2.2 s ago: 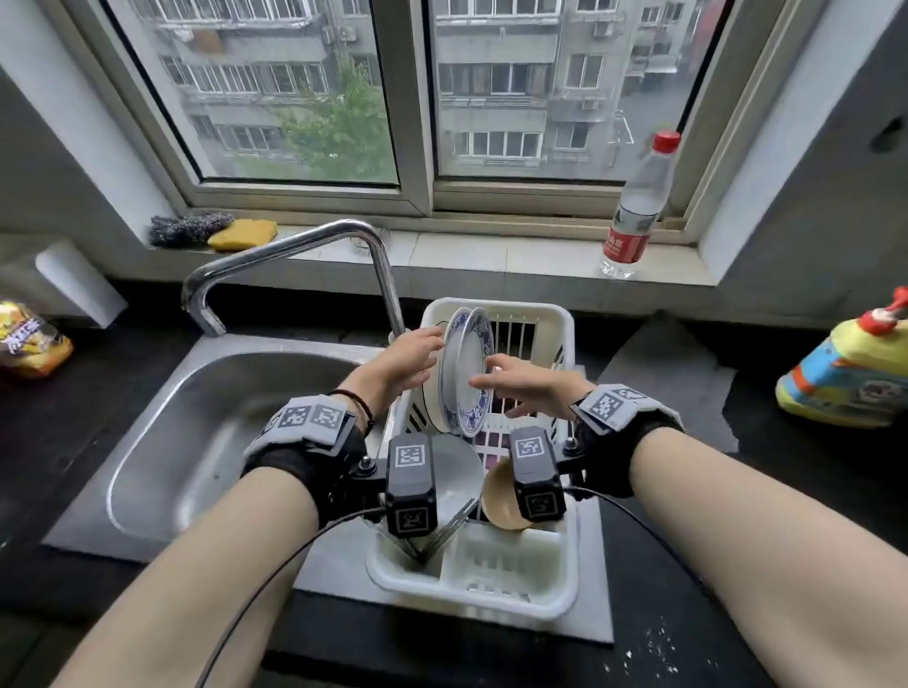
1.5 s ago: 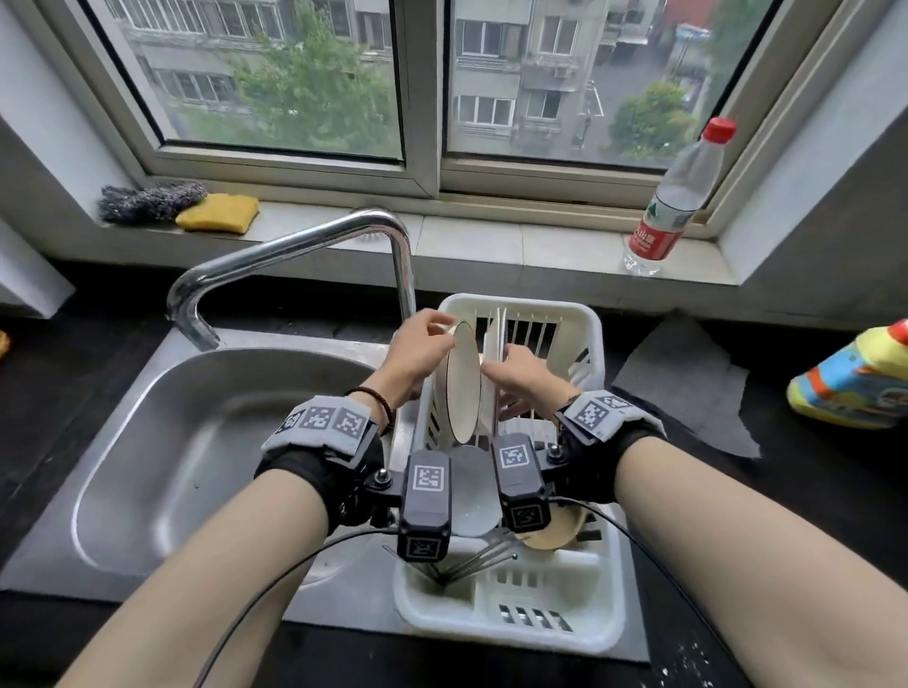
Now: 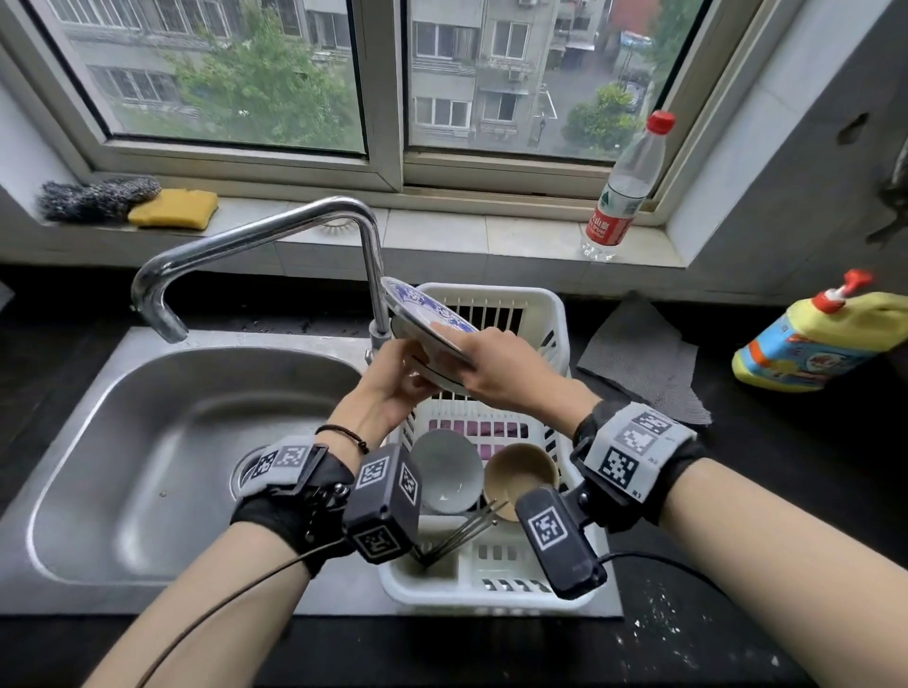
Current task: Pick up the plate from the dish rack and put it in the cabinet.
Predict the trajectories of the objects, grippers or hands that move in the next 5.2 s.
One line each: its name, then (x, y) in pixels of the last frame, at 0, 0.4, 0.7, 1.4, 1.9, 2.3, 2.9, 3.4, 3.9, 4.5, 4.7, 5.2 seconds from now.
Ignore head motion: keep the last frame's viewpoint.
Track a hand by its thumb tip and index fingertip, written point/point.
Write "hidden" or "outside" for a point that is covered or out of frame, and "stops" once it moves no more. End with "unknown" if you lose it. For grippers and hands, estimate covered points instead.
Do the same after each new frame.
blue-patterned plate: (430, 318) (424, 324) (432, 325) (465, 329) (469, 323) (495, 351) (730, 531) outside hidden hidden hidden hidden
left hand: (432, 348)/(443, 344) (434, 360)/(445, 331) (413, 340)/(440, 325) (424, 333)/(443, 318) (425, 336)/(439, 319) (451, 364)/(468, 346) (686, 508)/(692, 504) outside unknown
right hand: (436, 359)/(430, 334) (446, 371)/(419, 331) (459, 370)/(425, 328) (485, 388)/(454, 342) (520, 307)/(552, 273) (543, 346)/(521, 354) (799, 567)/(770, 547) outside unknown

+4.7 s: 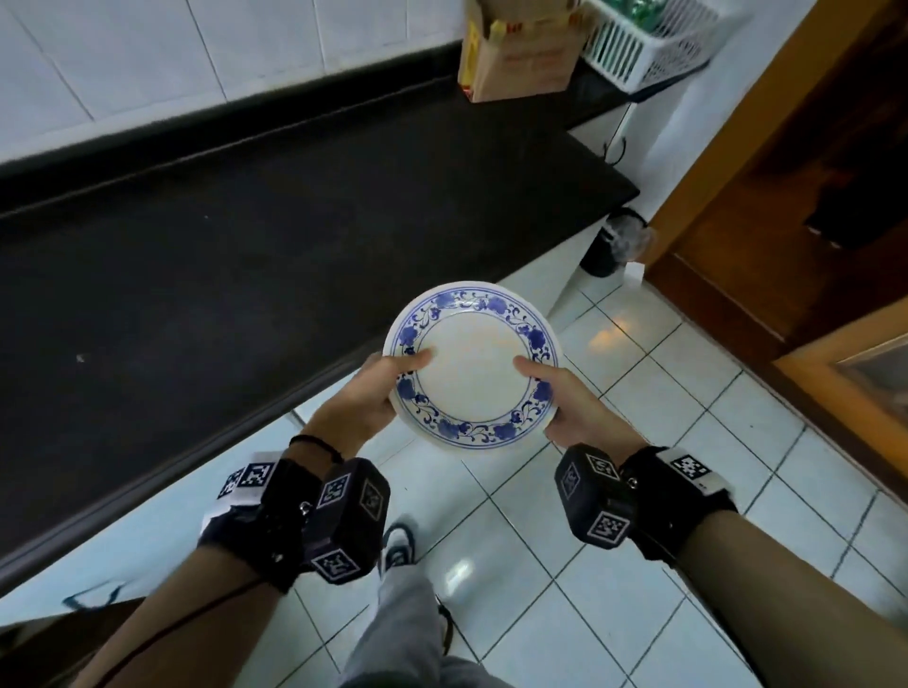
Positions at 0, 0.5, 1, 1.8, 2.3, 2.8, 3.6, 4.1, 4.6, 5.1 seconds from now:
blue-patterned plate: (472, 366) (453, 233) (420, 237) (451, 361) (425, 548) outside (455, 469) (474, 328) (461, 333) (480, 353)
left-hinged pale cabinet door: (348, 397) (348, 397) (348, 397) (498, 422) (473, 498) (348, 479) (280, 548) stops
right-hinged pale cabinet door: (556, 270) (556, 270) (556, 270) (556, 270) (556, 270) (556, 270) (556, 270) (556, 270) (539, 280) (556, 303)
left hand: (435, 360)/(443, 350) (423, 234)/(426, 229) (394, 252)/(391, 243) (436, 398)/(429, 386) (423, 608)/(413, 590) outside (443, 517)/(433, 501) (465, 357)/(456, 344) (455, 362)/(447, 348) (475, 386)/(469, 371)
right hand: (511, 363)/(497, 356) (538, 287)/(525, 296) (499, 305)/(489, 292) (530, 393)/(543, 386) (518, 514)/(538, 496) (437, 632)/(445, 602) (515, 420)/(520, 432) (541, 336)/(538, 347) (505, 321)/(499, 318) (559, 356)/(541, 350)

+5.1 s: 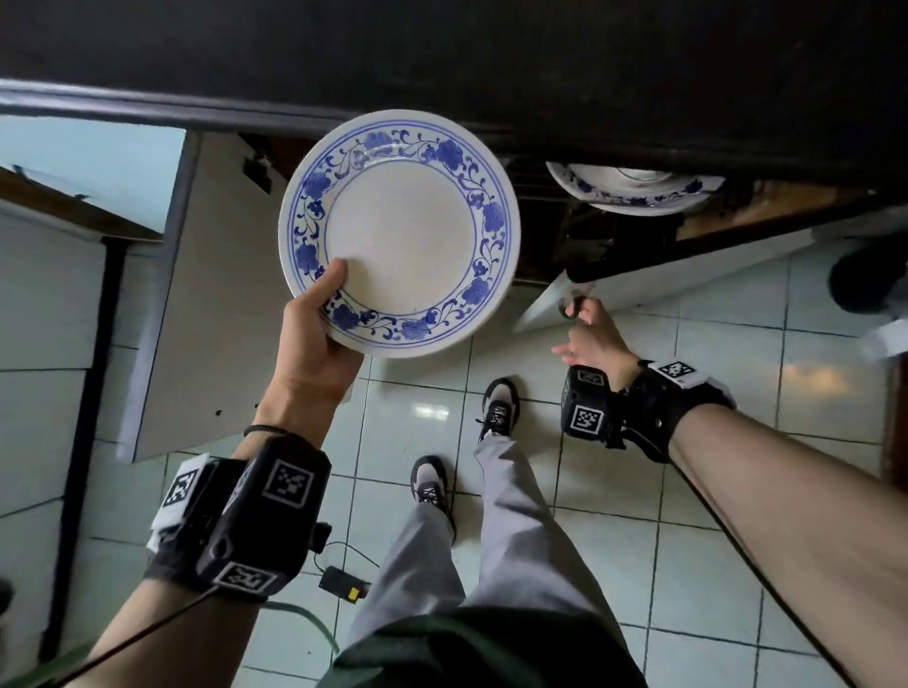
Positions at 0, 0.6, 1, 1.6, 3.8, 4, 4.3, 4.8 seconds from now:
blue-patterned plate: (399, 233) (535, 467) (724, 531) (669, 488) hidden (454, 163) (442, 155) (442, 155)
right-hinged pale cabinet door: (681, 275) (751, 318) (772, 348) (689, 361) stops
left hand: (349, 266)/(355, 240) (457, 420)/(471, 392) (594, 459)/(608, 437) (556, 432)/(574, 418) unknown
right hand: (577, 335)/(564, 309) (645, 434)/(662, 439) (768, 496)/(735, 518) (716, 408)/(643, 411) unknown

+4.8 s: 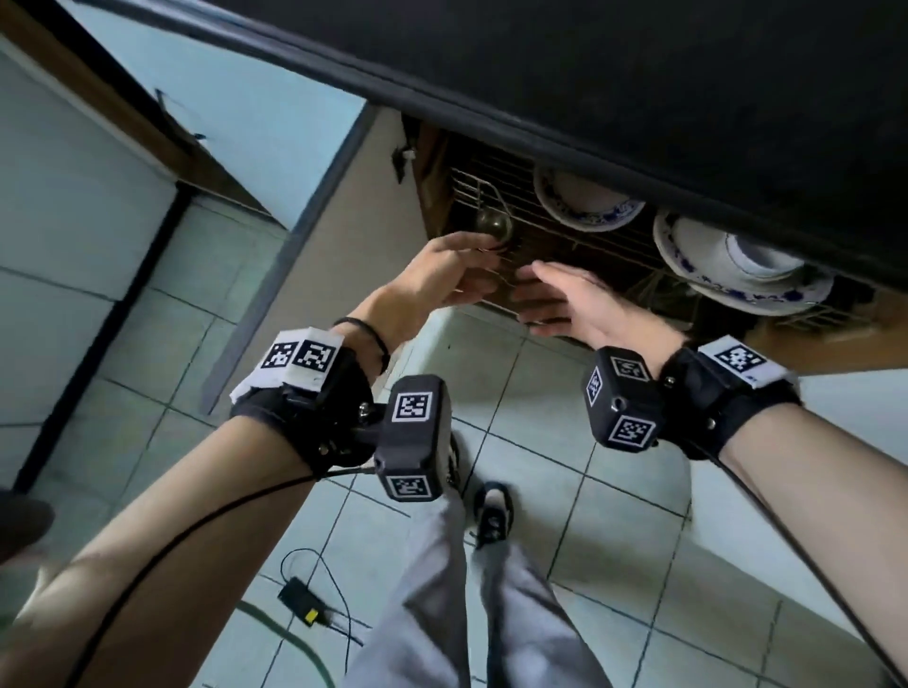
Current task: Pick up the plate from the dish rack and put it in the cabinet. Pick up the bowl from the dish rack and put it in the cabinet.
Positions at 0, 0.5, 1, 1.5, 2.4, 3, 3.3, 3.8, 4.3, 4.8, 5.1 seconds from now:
left hand: (489, 260)/(502, 245) outside/(24, 294) outside outside outside outside outside outside outside outside outside
right hand: (530, 263)/(514, 277) (201, 265)/(208, 299) outside outside outside outside outside outside outside outside outside

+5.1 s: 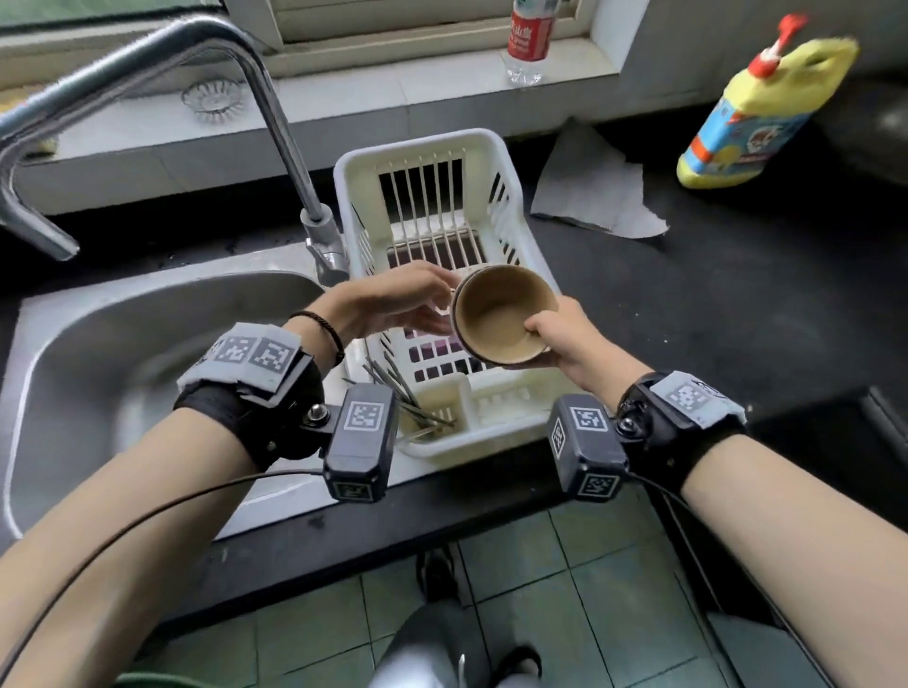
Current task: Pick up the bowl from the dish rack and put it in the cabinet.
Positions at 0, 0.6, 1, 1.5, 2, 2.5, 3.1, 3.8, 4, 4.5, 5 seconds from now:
white bowl: (499, 360) (848, 669) outside outside outside outside outside outside outside outside hidden
brown bowl: (504, 314) (867, 497) outside outside hidden outside outside outside outside outside outside
left hand: (459, 303)/(481, 302) (855, 476)/(877, 467) outside outside outside outside outside outside outside outside outside
right hand: (529, 329)/(514, 303) (882, 502)/(881, 488) outside outside unknown

